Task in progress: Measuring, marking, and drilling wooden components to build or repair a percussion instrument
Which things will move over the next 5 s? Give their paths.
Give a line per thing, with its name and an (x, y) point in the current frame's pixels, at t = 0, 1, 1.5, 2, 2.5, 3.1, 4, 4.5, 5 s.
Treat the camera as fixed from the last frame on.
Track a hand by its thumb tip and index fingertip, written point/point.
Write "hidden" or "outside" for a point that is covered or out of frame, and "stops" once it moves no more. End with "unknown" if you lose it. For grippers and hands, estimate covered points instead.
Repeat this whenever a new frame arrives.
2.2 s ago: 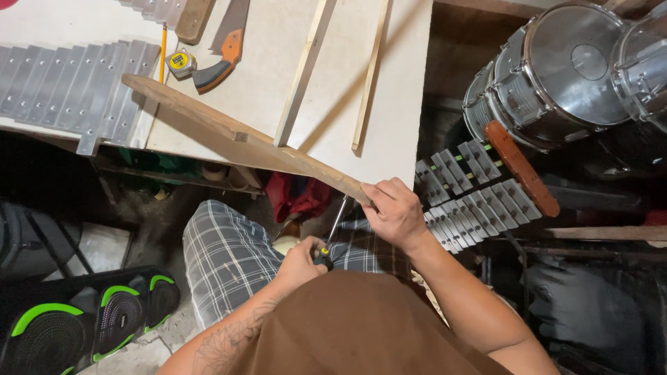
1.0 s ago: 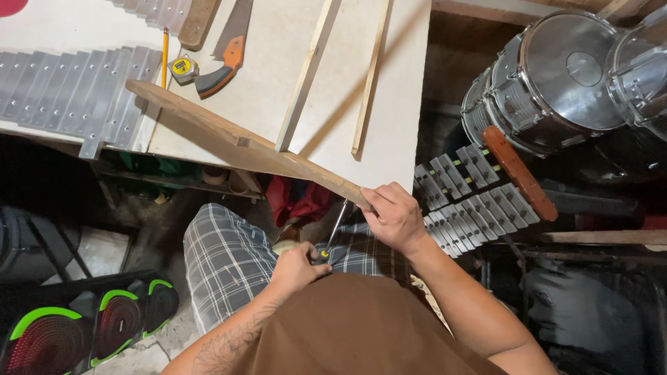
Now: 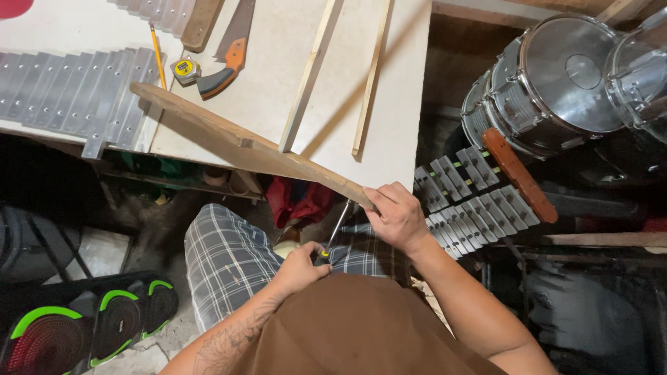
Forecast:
wooden end board with attached rail: (255, 146) (272, 150) (277, 144) (278, 143) (279, 142) (268, 142) stops
thin pale wooden strip: (373, 75) (373, 75) (373, 75) (373, 75) (373, 75) (393, 6) (418, 12) (407, 18) (407, 23)
green and yellow screwdriver: (329, 244) (260, 216) (235, 140) (356, 69) (258, 72) (254, 79) stops
left hand: (328, 269)/(325, 254) (279, 228)/(274, 222) (248, 162)/(240, 137) (358, 102)/(353, 77) (261, 93)/(257, 80) (388, 78)/(363, 67) (396, 70)/(397, 71) (385, 75)/(388, 76) (393, 87)/(391, 84)
right hand: (364, 202)/(364, 192) (379, 196)/(385, 182) (387, 180)/(387, 166) (396, 174)/(402, 163) (396, 187)/(399, 165) (377, 183)/(379, 164) (387, 184)/(384, 168) (383, 181)/(383, 173) (379, 175)/(386, 165)

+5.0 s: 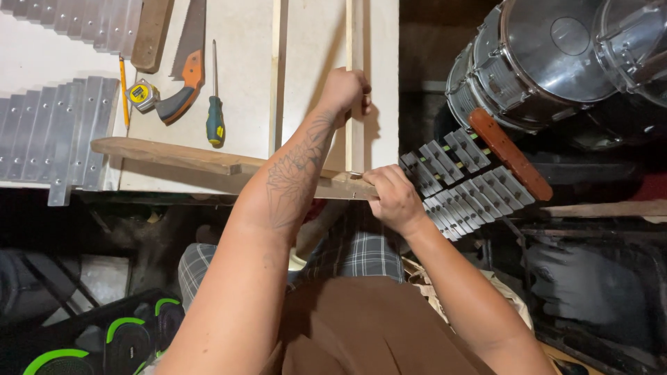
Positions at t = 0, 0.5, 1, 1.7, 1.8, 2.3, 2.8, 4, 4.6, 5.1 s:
thin pale wooden strip: (353, 54) (351, 52) (352, 46) (361, 45) (365, 45) stops
left hand: (365, 89)/(362, 87) (364, 84)/(359, 82) (363, 81)/(358, 76) (369, 76)/(366, 72) (367, 72)/(370, 70) (366, 76)/(372, 77) (368, 81)/(376, 69) (359, 97)/(352, 95) stops

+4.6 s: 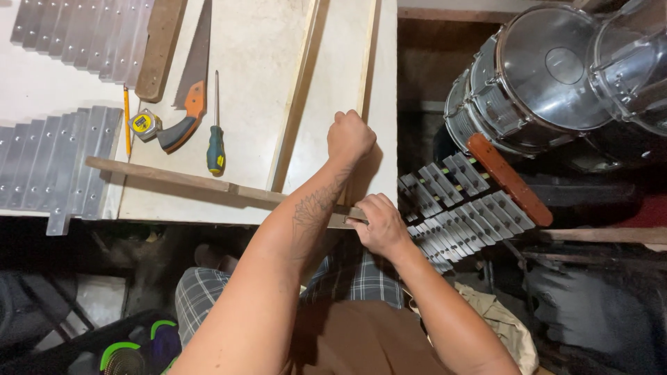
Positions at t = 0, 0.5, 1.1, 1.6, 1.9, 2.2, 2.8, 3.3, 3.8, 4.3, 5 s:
thin pale wooden strip: (365, 78) (366, 78) (368, 78) (368, 78) (368, 81) (370, 79) (371, 74) (369, 79) (367, 85) (365, 82) (360, 95)
green and yellow screwdriver: (216, 131) (216, 131) (216, 131) (216, 131) (216, 131) (216, 131) (216, 131) (216, 131) (212, 135) (190, 101) (315, 291)
left hand: (360, 129)/(353, 126) (360, 132)/(355, 125) (362, 128)/(358, 123) (362, 127)/(359, 122) (362, 126)/(360, 121) (363, 128)/(360, 121) (366, 120)/(361, 115) (379, 104)/(361, 109) (218, 159)/(195, 154) (202, 131)/(196, 128) (309, 316)/(312, 311)
right hand: (347, 220)/(356, 208) (350, 218)/(357, 208) (351, 215)/(358, 204) (352, 215)/(360, 204) (352, 214)/(361, 203) (353, 218)/(359, 200) (360, 180)/(366, 168) (346, 157)/(360, 153) (354, 149)/(369, 134) (354, 149)/(364, 142) (354, 153)/(366, 136)

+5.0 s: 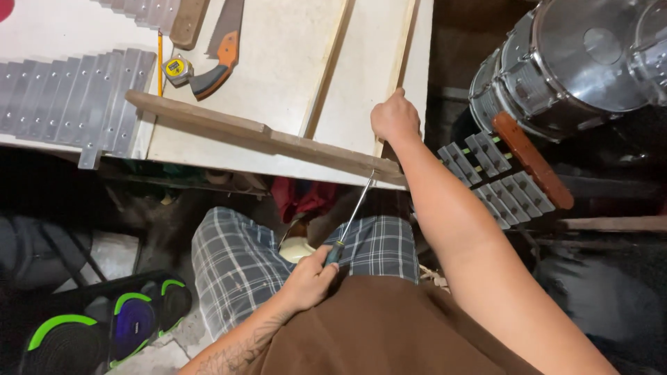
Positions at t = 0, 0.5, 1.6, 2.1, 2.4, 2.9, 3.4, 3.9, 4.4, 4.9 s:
green and yellow screwdriver: (340, 242) (340, 243) (336, 239) (348, 245) (348, 243) (353, 244) stops
left hand: (334, 263)/(336, 260) (335, 263)/(337, 263) (337, 259)/(339, 258) (343, 268)/(345, 267) (342, 270)/(348, 266) (349, 259)/(357, 269) (359, 262)/(353, 256) (361, 248)/(356, 253) (359, 255)/(359, 263) (368, 248)/(360, 246)

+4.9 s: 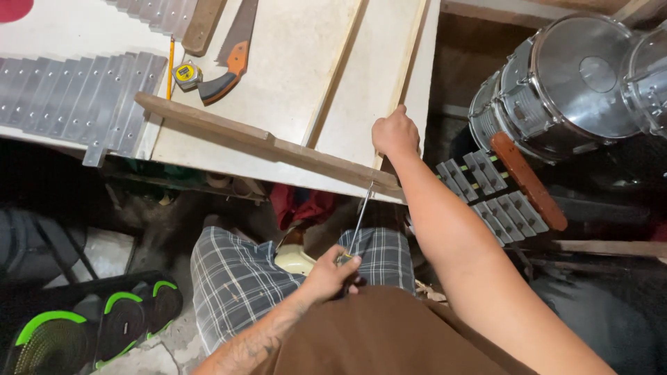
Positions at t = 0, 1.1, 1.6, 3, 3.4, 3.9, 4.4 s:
left hand: (360, 259)/(353, 257) (340, 269)/(342, 271) (341, 269)/(344, 271) (347, 259)/(357, 270) (355, 262)/(342, 261) (352, 256)/(359, 265) (357, 260)/(347, 259)

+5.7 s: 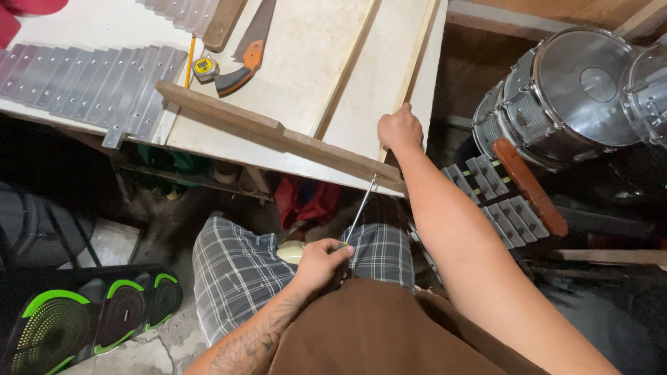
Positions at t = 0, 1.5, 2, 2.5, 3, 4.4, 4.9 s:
left hand: (354, 252)/(351, 254) (348, 248)/(361, 263) (350, 247)/(349, 266) (354, 249)/(353, 255) (344, 251)/(359, 264) (343, 251)/(354, 259) (352, 277)/(347, 279)
right hand: (388, 118)/(402, 113) (394, 118)/(404, 113) (395, 118)/(406, 111) (377, 196)/(377, 209) (363, 195)/(357, 203) (364, 188)/(355, 198) (364, 185)/(357, 195)

